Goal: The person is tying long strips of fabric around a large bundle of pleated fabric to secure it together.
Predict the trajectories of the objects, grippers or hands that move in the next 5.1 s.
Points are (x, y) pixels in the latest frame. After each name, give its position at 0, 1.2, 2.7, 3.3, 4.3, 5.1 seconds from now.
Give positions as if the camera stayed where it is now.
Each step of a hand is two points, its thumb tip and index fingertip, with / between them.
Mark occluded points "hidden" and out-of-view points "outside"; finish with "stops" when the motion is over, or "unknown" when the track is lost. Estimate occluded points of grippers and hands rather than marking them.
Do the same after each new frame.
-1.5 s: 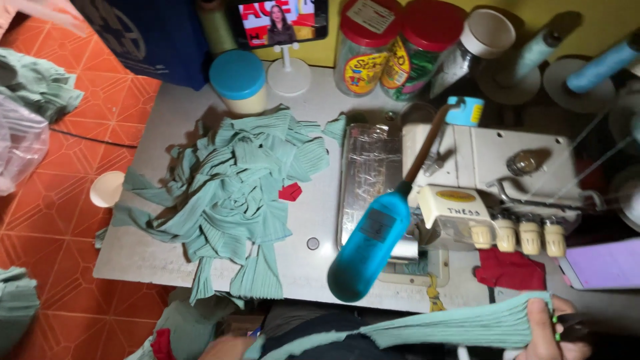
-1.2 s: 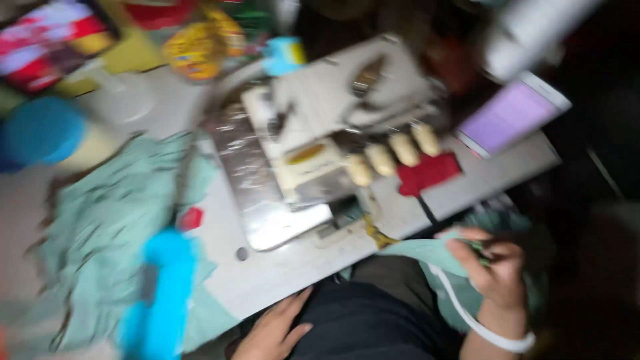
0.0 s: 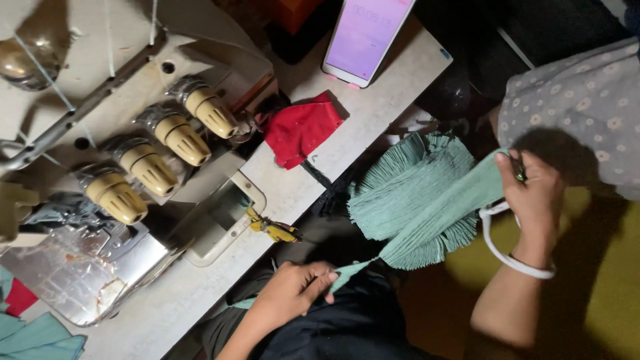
green-handled thread snips: (519, 168) (380, 256) (493, 161) (389, 234) (311, 210) (334, 207)
mint ribbed fabric strip: (445, 208) (405, 197) hidden hidden hidden hidden
mint ribbed fabric strip: (342, 274) (330, 270) (409, 193) (409, 193) hidden hidden
mint ribbed fabric strip: hidden hidden (263, 289) (251, 295) (239, 296) (289, 250)
left hand: (335, 272)/(331, 287) (328, 262)/(326, 272) (352, 247)/(342, 251) (344, 253)/(336, 248) (194, 350)/(213, 306) (232, 316)/(244, 303)
right hand: (500, 157)/(505, 163) (363, 265)/(372, 234) (459, 163)/(494, 147) (380, 247)/(377, 219) (295, 218)/(291, 216) (307, 201)/(313, 204)

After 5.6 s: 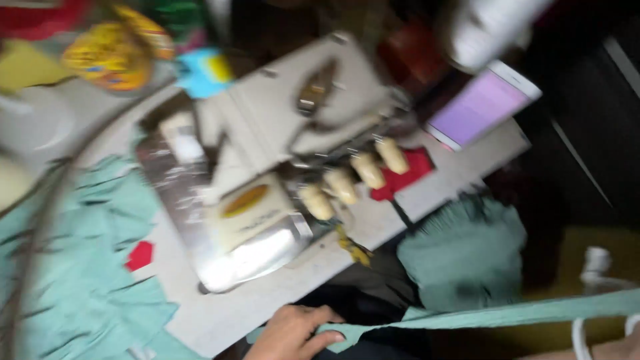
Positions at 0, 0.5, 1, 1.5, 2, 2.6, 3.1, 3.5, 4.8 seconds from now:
green-handled thread snips: (457, 245) (500, 246) (537, 247) (430, 290) (429, 291) (524, 359) hidden hidden outside
mint ribbed fabric strip: (520, 313) (537, 296) (461, 261) (478, 254) (478, 254) hidden hidden hidden hidden
mint ribbed fabric strip: (342, 334) (396, 333) (380, 288) (397, 293) (402, 294) (473, 332) (522, 299) (477, 262) (489, 261)
mint ribbed fabric strip: hidden hidden hidden hidden hidden hidden (382, 321) (386, 294) (467, 347)
left hand: (343, 336)/(342, 326) (387, 347)/(366, 328) (377, 289)/(366, 291) (397, 295)/(387, 290) (401, 297)/(390, 291) (437, 337)/(430, 312) (372, 316)/(360, 326) (378, 294)/(369, 298) (452, 356)/(441, 333)

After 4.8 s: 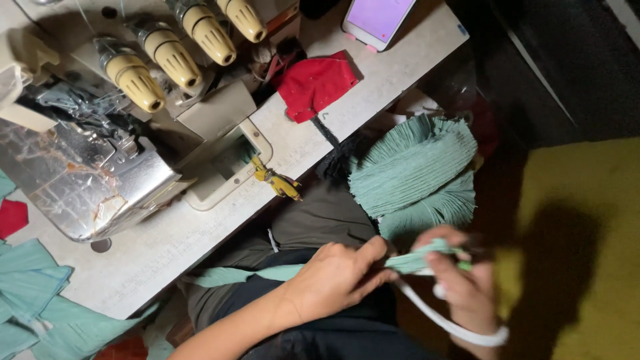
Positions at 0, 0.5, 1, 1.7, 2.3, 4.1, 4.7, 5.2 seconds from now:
green-handled thread snips: (468, 260) (489, 190) (502, 145) (503, 155) (374, 221) hidden outside (538, 155)
mint ribbed fabric strip: (405, 262) (502, 246) (435, 174) (412, 174) (412, 174) hidden hidden hidden
mint ribbed fabric strip: hidden (336, 305) (342, 254) (339, 231) (342, 236) hidden (548, 326) (464, 192)
mint ribbed fabric strip: hidden hidden hidden hidden hidden (320, 312) (319, 278) (356, 270)
left hand: (394, 276)/(380, 257) (314, 298)/(329, 306) (324, 269)/(328, 263) (337, 238)/(326, 234) (339, 242)/(328, 239) outside (477, 333)/(474, 295) (342, 274)/(333, 288)
right hand: (429, 251)/(422, 251) (620, 197)/(617, 218) (477, 142)/(484, 141) (469, 151)/(524, 126) (372, 227)/(378, 216) unknown

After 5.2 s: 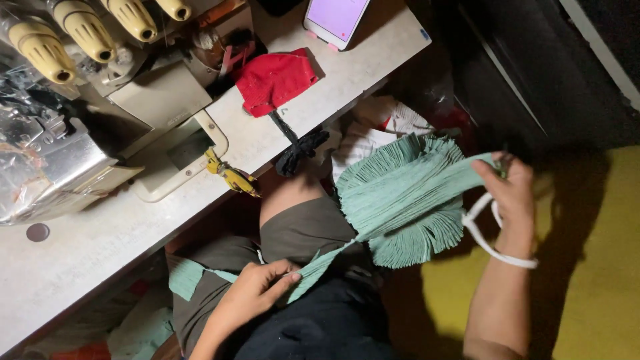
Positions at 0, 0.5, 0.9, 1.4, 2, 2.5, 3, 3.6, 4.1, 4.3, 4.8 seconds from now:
green-handled thread snips: (501, 163) (483, 154) (436, 219) (494, 240) (584, 274) (495, 163) (491, 193) (389, 259) (602, 287) (558, 238) (486, 158)
mint ribbed fabric strip: (425, 195) (412, 191) (406, 191) (406, 191) hidden hidden hidden hidden hidden hidden hidden
mint ribbed fabric strip: (312, 270) (323, 255) (328, 255) (325, 262) (443, 282) (422, 190) (406, 190) (406, 190) hidden hidden hidden
mint ribbed fabric strip: hidden hidden hidden hidden (210, 299) (327, 261) (328, 250) (335, 262) (443, 269) (492, 263) (415, 194)
mint ribbed fabric strip: hidden hidden hidden hidden hidden hidden hidden hidden (210, 283) (317, 302) (254, 272)
left hand: (298, 274)/(290, 288) (307, 263)/(296, 270) (314, 260)/(310, 266) (319, 264)/(320, 267) (321, 314)/(333, 296) (320, 253)/(305, 267) (321, 243)/(308, 256) (331, 254)/(321, 265) (303, 310)/(299, 303) (312, 316)/(308, 314) (326, 253)/(307, 260)
right hand: (479, 164)/(491, 172) (459, 151)/(466, 152) (422, 219)/(435, 198) (365, 247)/(362, 233) (535, 253)/(534, 245) (472, 157)/(481, 159) (457, 186)/(486, 172) (365, 277)/(368, 230) (561, 259)/(564, 255) (606, 242)/(594, 270) (463, 153)/(476, 162)

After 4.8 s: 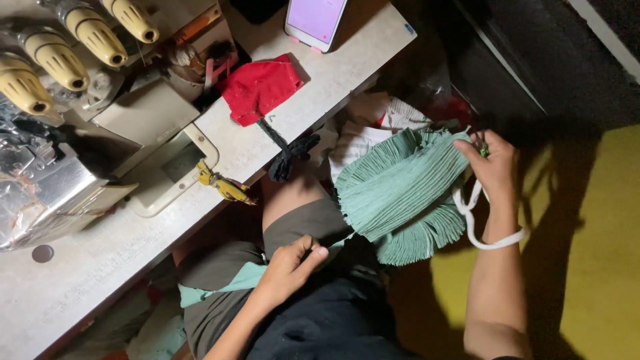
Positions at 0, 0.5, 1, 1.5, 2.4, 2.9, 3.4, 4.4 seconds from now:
green-handled thread snips: (482, 147) (388, 246) (376, 255) (588, 279) (458, 258) (373, 243) hidden hidden
mint ribbed fabric strip: (412, 188) (399, 186) (399, 186) hidden hidden hidden hidden hidden
mint ribbed fabric strip: (250, 277) (324, 250) (333, 259) (465, 277) (391, 188) (391, 188) hidden hidden
mint ribbed fabric strip: hidden hidden hidden (284, 309) (321, 251) (329, 257) (465, 288) (400, 188)
mint ribbed fabric strip: hidden hidden hidden hidden hidden hidden (291, 299) (316, 251)
left hand: (325, 253)/(306, 261) (322, 241)/(314, 252) (332, 255)/(327, 260) (289, 330)/(281, 318) (326, 253)/(313, 252) (335, 264)/(316, 259) (295, 317)/(285, 298) (321, 258)/(305, 258)
right hand: (458, 143)/(472, 151) (378, 252)/(386, 233) (353, 274)/(360, 220) (619, 264)/(617, 293) (389, 235)/(401, 215) (353, 254)/(359, 222) (571, 297)/(587, 269) (373, 243)/(385, 228)

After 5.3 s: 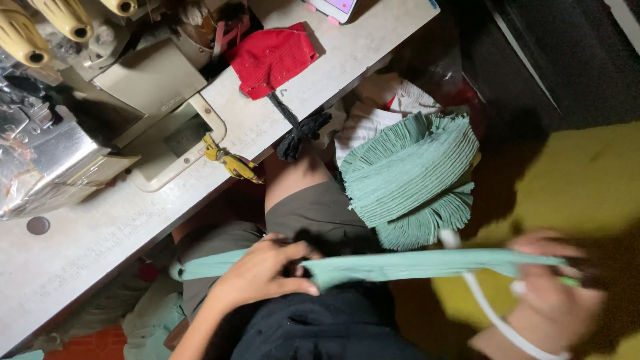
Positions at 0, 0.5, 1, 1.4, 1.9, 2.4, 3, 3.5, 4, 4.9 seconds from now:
green-handled thread snips: (574, 278) (513, 140) (500, 148) (369, 224) (410, 251) (603, 269) (531, 153) (508, 141) (499, 153) (518, 151)
mint ribbed fabric strip: (430, 264) (427, 177) (415, 174) (415, 174) hidden hidden hidden hidden hidden hidden
mint ribbed fabric strip: (215, 265) (326, 241) (324, 227) (327, 232) (355, 257) (497, 255) (431, 189) (419, 185) (416, 183) (429, 191)
mint ribbed fabric strip: hidden hidden hidden hidden hidden (315, 270) (321, 244) (324, 235) (324, 231) (330, 240)
left hand: (317, 294)/(319, 262) (327, 248)/(316, 260) (326, 235)/(316, 243) (329, 240)/(321, 250) (357, 262)/(350, 279) (303, 288)/(289, 298) (322, 260)/(292, 263) (312, 247)/(299, 256) (324, 241)/(297, 250) (335, 253)/(316, 257)
right hand: (525, 252)/(530, 250) (488, 137)/(494, 135) (470, 143)/(512, 125) (363, 233)/(369, 217) (382, 253)/(382, 250) (615, 249)/(611, 240) (503, 152)/(510, 141) (495, 137)/(483, 132) (479, 147)/(476, 145) (496, 147)/(510, 144)

